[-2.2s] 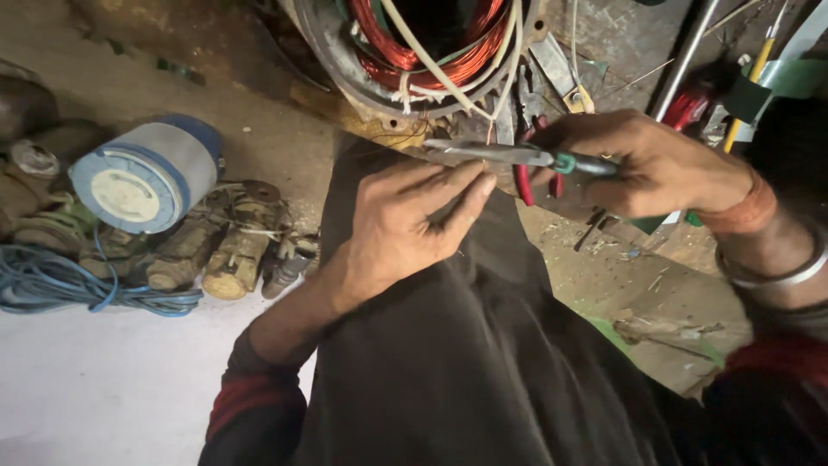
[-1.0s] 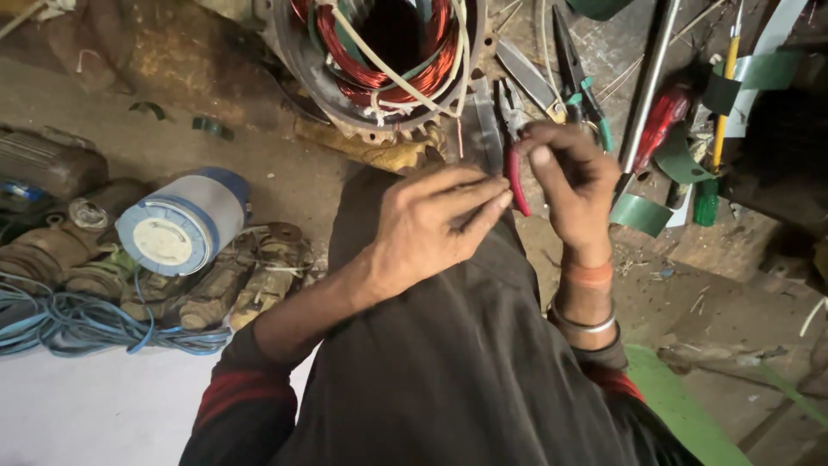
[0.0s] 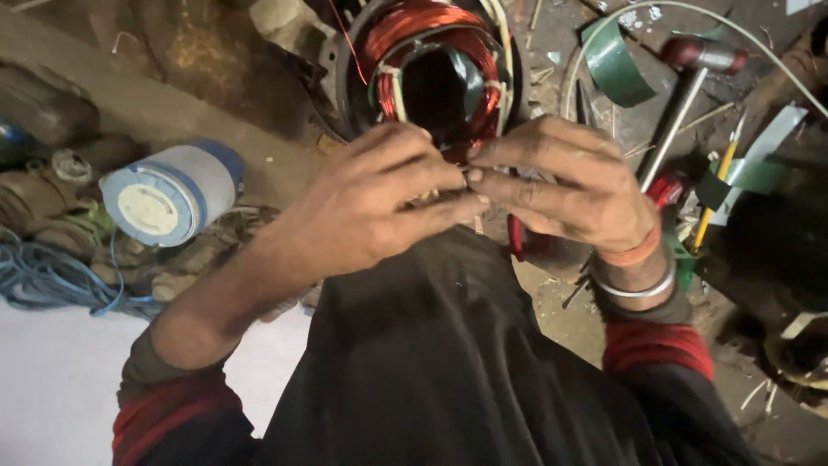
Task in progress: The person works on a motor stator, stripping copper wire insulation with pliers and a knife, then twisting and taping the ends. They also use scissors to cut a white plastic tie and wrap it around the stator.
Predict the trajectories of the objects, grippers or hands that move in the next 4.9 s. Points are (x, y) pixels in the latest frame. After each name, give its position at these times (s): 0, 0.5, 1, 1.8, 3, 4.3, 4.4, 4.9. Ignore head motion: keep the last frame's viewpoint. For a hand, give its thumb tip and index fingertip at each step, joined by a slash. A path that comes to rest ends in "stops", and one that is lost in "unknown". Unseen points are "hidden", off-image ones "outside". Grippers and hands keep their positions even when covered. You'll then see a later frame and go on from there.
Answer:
white sleeved lead wire: (466, 184) (491, 146) (476, 162) (504, 128) (485, 149) (461, 169) (457, 170) (472, 171)
left hand: (453, 218)/(484, 199) (466, 185)/(482, 154) (483, 210)/(481, 163) (485, 176)/(487, 142) (465, 163)/(456, 138) (460, 182)/(448, 182) (458, 183)/(444, 185) (463, 200)/(453, 171)
right hand: (485, 203)/(476, 173) (533, 126)/(522, 111) (522, 174)/(503, 162) (543, 144)/(546, 90) (521, 171)/(507, 146) (500, 174)/(478, 151) (496, 179)/(475, 155) (483, 185)/(478, 157)

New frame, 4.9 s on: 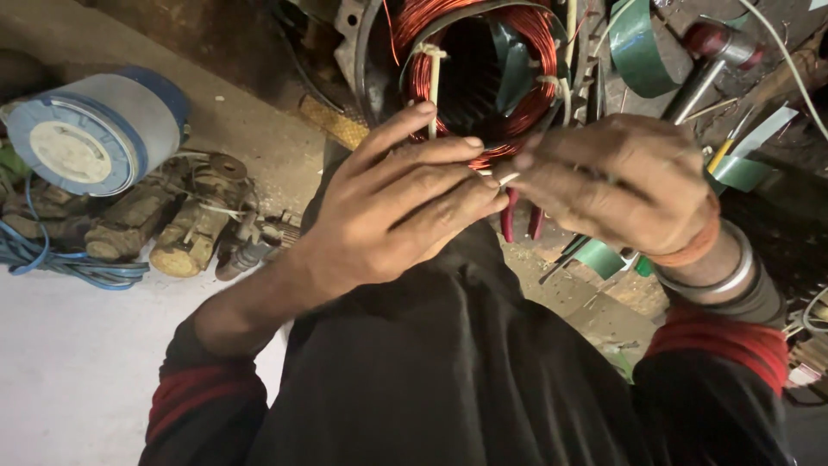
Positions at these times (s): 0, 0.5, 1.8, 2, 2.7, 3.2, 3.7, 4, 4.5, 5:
white sleeved lead wire: (506, 179) (510, 175) (496, 190) (508, 180) (529, 142) (523, 149) (530, 154) (514, 93) (506, 36) (512, 38)
left hand: (490, 207)/(490, 180) (493, 192)/(496, 176) (486, 217)/(488, 180) (458, 174)/(483, 162) (504, 160)/(508, 122) (469, 162)/(503, 124) (523, 178)/(507, 140) (465, 112)/(472, 73) (451, 54)/(434, 30) (458, 52)/(454, 12)
right hand: (515, 194)/(517, 165) (541, 176)/(538, 169) (535, 182)/(533, 174) (556, 176)/(560, 156) (563, 146)/(562, 126) (562, 154)/(563, 133) (561, 158)/(566, 132) (591, 94)/(591, 80) (597, 46)/(608, 37) (604, 54)/(615, 46)

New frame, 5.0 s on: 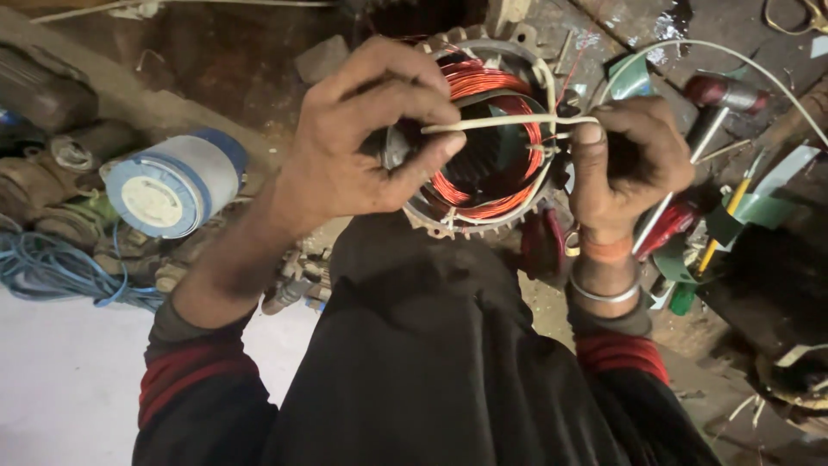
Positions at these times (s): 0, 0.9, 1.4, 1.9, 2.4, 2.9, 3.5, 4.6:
white sleeved lead wire: (502, 120) (509, 117) (527, 123) (509, 124) (504, 149) (537, 150) (495, 209) (501, 197)
left hand: (455, 138)/(446, 115) (455, 135)/(461, 112) (487, 135)/(491, 112) (471, 139)/(470, 117) (474, 166)/(476, 123) (534, 174)/(532, 148) (485, 231)/(487, 211) (446, 217)/(459, 201)
right hand: (587, 125)/(598, 117) (578, 126)/(586, 121) (569, 138)/(575, 123) (559, 135)/(573, 126) (566, 166)/(576, 159) (551, 154)/(577, 147) (550, 186)/(557, 185) (551, 168)/(554, 163)

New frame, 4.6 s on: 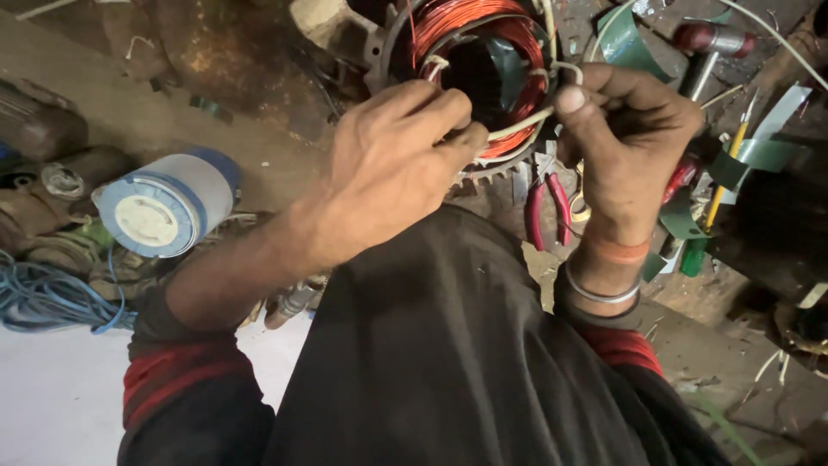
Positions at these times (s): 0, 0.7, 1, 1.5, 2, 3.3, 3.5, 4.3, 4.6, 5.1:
motor stator with copper windings: (468, 75) (468, 75) (468, 75) (468, 75) (468, 75) (468, 75) (468, 75) (446, 67) (460, 74) (454, 69)
white sleeved lead wire: (517, 127) (526, 115) (522, 108) (543, 97) (537, 100) (463, 126) stops
left hand: (463, 152)/(476, 131) (485, 156)/(489, 127) (499, 152)/(489, 123) (542, 116)/(515, 85) (536, 120)/(515, 114) (460, 153)/(450, 93) outside (283, 88)/(292, 37) (361, 86)/(356, 48) (372, 283)/(368, 273)
right hand: (568, 87)/(569, 85) (578, 70)/(568, 73) (559, 59)/(558, 64) (571, 49)/(565, 70) (546, 64)/(550, 64) (588, 133)/(584, 104) (541, 187)/(549, 141) (544, 156)/(565, 96) (484, 185)/(504, 166) (487, 209)/(495, 199)

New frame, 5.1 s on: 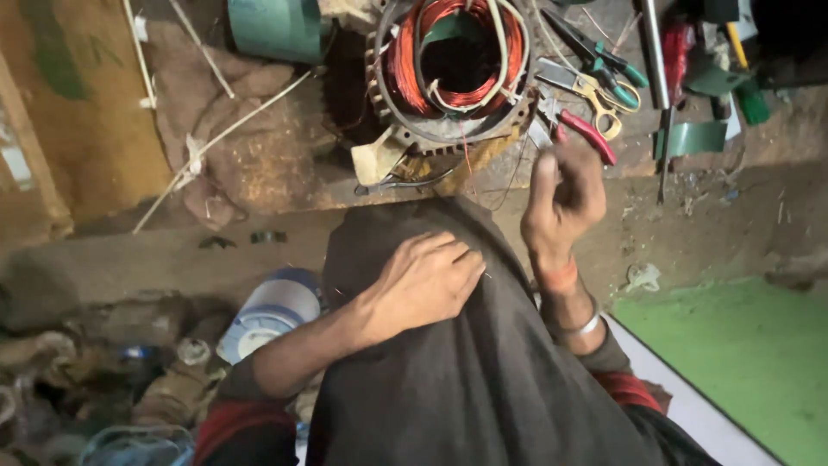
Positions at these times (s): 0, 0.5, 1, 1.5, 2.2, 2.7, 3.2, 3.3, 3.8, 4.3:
thin copper lead wire: (467, 155) (462, 154) (457, 153) (452, 152) (492, 157) (463, 159) (459, 175) stops
left hand: (479, 271)/(471, 266) (418, 110)/(391, 85) (408, 228)/(405, 224) (443, 246)/(444, 224) (400, 133)/(424, 124) (395, 134)/(424, 120) (381, 87)/(370, 63) (376, 75)/(358, 23) (386, 90)/(408, 44) (401, 15)/outside
right hand: (538, 156)/(541, 144) (569, 183)/(551, 201) (617, 201)/(632, 182) (463, 167)/(457, 171) (538, 189)/(536, 187) (578, 163)/(579, 161) outside (371, 6)/outside (333, 194)/(323, 148) (488, 81)/(482, 68)

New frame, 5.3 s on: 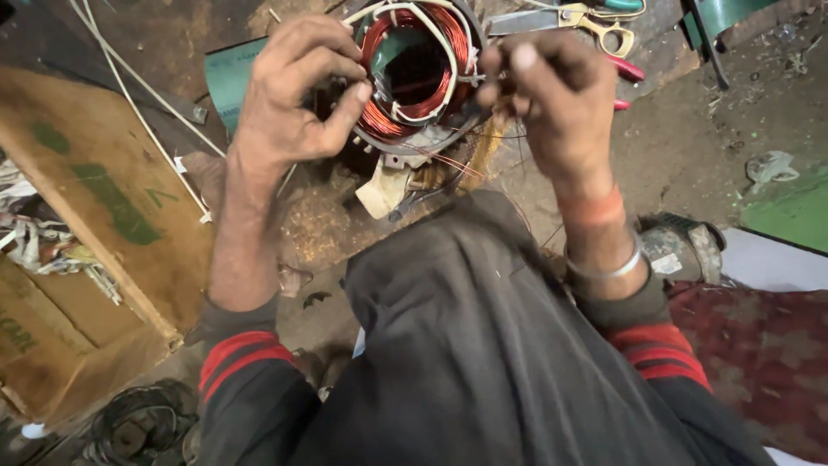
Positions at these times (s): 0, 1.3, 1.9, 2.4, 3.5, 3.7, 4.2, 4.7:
thin copper lead wire: (472, 173) (472, 173) (466, 132) (472, 133) (432, 156) (421, 132) (424, 121) (434, 130)
left hand: (362, 89)/(354, 71) (414, 165)/(395, 119) (426, 154)/(399, 122) (424, 157)/(404, 122) (423, 158)/(408, 122) (415, 135)/(414, 102) (380, 134)/(402, 115) (384, 141)/(397, 107)
right hand: (531, 53)/(515, 55) (535, 299)/(524, 257) (481, 157)/(495, 130) (494, 134)/(500, 141) (458, 170)/(436, 156) (430, 137)/(424, 122) (430, 126)/(445, 128) (457, 145)/(455, 134)

